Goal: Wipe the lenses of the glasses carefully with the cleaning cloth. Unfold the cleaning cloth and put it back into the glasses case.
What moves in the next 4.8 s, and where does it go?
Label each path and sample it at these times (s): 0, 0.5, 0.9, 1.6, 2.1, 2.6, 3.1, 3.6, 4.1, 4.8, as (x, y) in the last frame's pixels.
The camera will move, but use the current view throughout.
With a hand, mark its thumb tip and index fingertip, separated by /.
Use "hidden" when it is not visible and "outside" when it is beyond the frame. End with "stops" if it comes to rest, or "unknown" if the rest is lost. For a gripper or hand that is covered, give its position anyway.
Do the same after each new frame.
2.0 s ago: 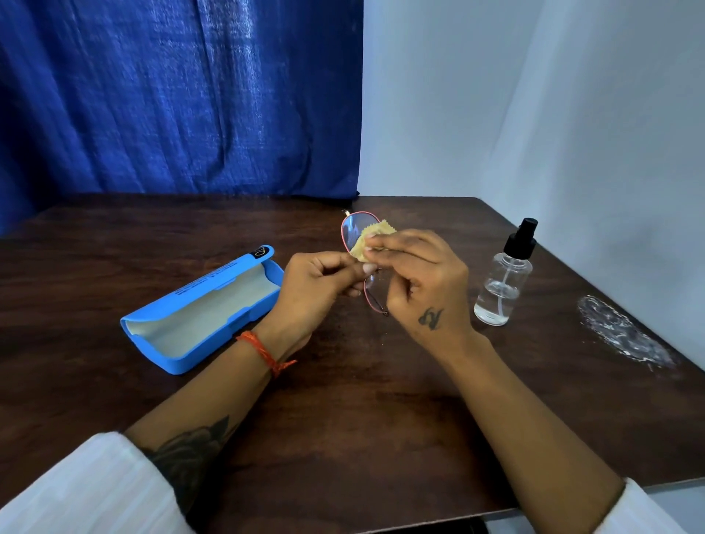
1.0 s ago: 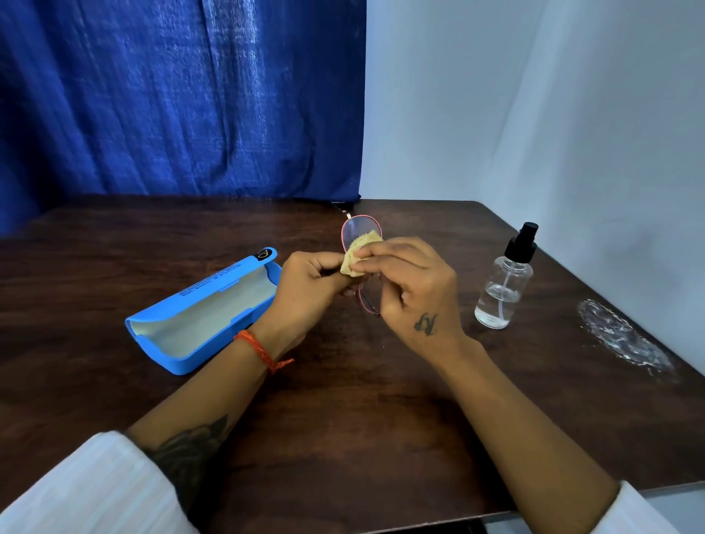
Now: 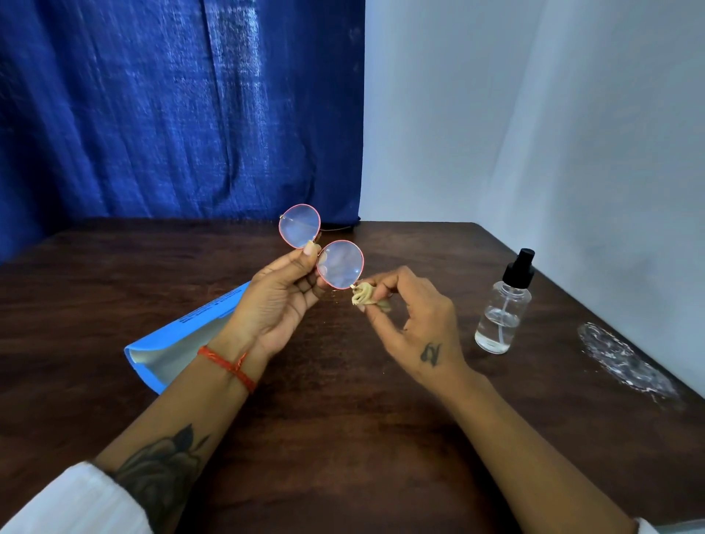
pink-rimmed glasses: (322, 244) (320, 245) (318, 248) (334, 282) (331, 289) (312, 256) (337, 264) (336, 260) (355, 282) (364, 305)
yellow cleaning cloth: (365, 294) (386, 301) (401, 298) (352, 225) (371, 252) (424, 256) (349, 384) stops
left hand: (315, 249)/(325, 251) (311, 247)/(323, 252) (307, 248)/(322, 257) (324, 290)/(329, 295) (324, 293)/(329, 297) (307, 262)/(316, 263) (331, 270)/(342, 273) (334, 265)/(342, 266) (307, 238)/(323, 237) (332, 296)/(346, 284)
right hand: (364, 300)/(376, 295) (391, 307)/(386, 294) (419, 305)/(406, 288) (359, 233)/(356, 218) (372, 254)/(367, 238) (425, 258)/(428, 243) (352, 391)/(335, 374) (375, 287)/(368, 296) (401, 284)/(408, 269) (413, 284)/(396, 278)

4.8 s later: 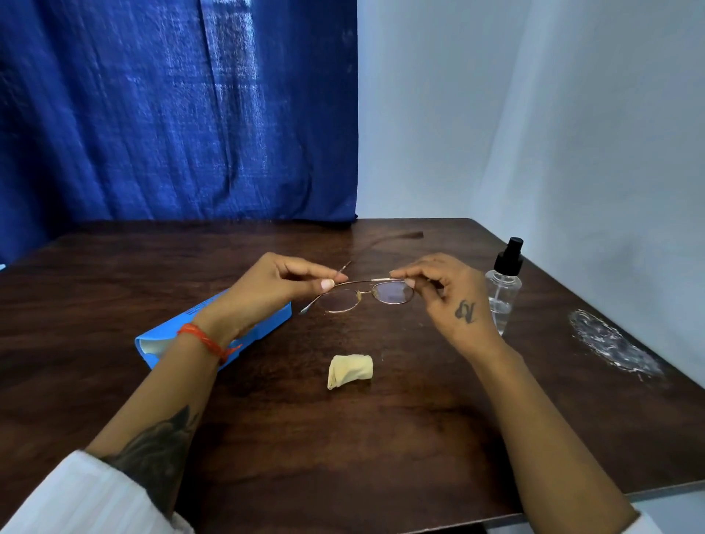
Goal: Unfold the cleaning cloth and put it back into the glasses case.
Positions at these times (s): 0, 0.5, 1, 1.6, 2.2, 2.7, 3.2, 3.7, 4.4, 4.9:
pink-rimmed glasses: (361, 293) (363, 294) (365, 307) (366, 314) (367, 321) (358, 329) stops
yellow cleaning cloth: (349, 370) (349, 370) (349, 370) (349, 370) (349, 370) (350, 370) (350, 353) (352, 358) (349, 359) (350, 364)
left hand: (332, 287)/(344, 275) (334, 281)/(338, 272) (339, 296)/(348, 288) (327, 333)/(332, 333) (340, 332)/(347, 320) (337, 371)/(331, 287) (335, 340)/(343, 330) (341, 353)/(346, 346) (318, 349)/(336, 338) (340, 344)/(337, 352)
right hand: (408, 275)/(392, 268) (432, 271)/(397, 268) (395, 303)/(386, 291) (412, 356)/(409, 346) (393, 337)/(382, 321) (349, 385)/(342, 324) (355, 350)/(353, 340) (349, 344)/(352, 334) (375, 349)/(362, 332) (371, 359)/(377, 345)

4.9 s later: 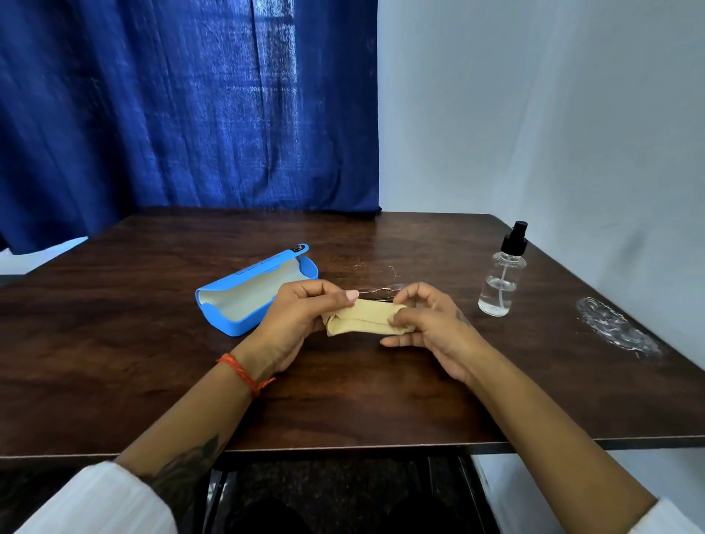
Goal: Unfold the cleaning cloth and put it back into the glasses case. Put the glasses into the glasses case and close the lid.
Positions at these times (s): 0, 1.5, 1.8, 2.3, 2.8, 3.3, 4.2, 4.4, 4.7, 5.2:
pink-rimmed glasses: (381, 290) (381, 290) (381, 290) (381, 290) (381, 290) (381, 290) (365, 290) (361, 277) (273, 260) (259, 285)
yellow cleaning cloth: (367, 318) (261, 277) (260, 283) (251, 282) (238, 280) stops
blue glasses case: (253, 291) (253, 291) (253, 291) (253, 291) (254, 278) (253, 276) (261, 276) (260, 275) stops
left hand: (359, 297)/(357, 306) (211, 298)/(226, 290) (216, 308)/(227, 290) (252, 299)/(244, 283) (234, 254)/(235, 253) (228, 238)/(214, 252) (238, 240)/(229, 255) (238, 240)/(229, 258) (235, 239)/(231, 257) (239, 240)/(235, 255)
right hand: (385, 320)/(391, 307) (308, 264)/(305, 262) (304, 268)/(300, 265) (263, 305)/(262, 278) (245, 329)/(248, 289) (269, 314)/(267, 274) (378, 288)/(380, 289) (383, 288)/(384, 286) (306, 268)/(306, 267) (290, 294)/(282, 291)

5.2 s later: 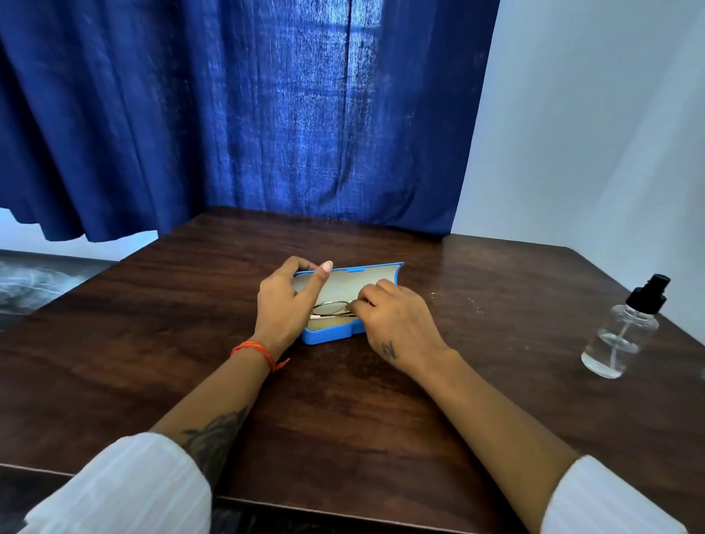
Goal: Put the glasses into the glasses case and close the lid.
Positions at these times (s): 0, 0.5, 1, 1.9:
blue glasses case: (345, 302) (351, 310) (353, 316) (385, 312)
left hand: (330, 260)/(321, 274) (334, 290)/(330, 288) (335, 310)/(340, 289) (375, 324)/(333, 275)
right hand: (371, 321)/(365, 318) (388, 284)/(383, 257) (382, 301)/(384, 274) (388, 320)/(410, 284)

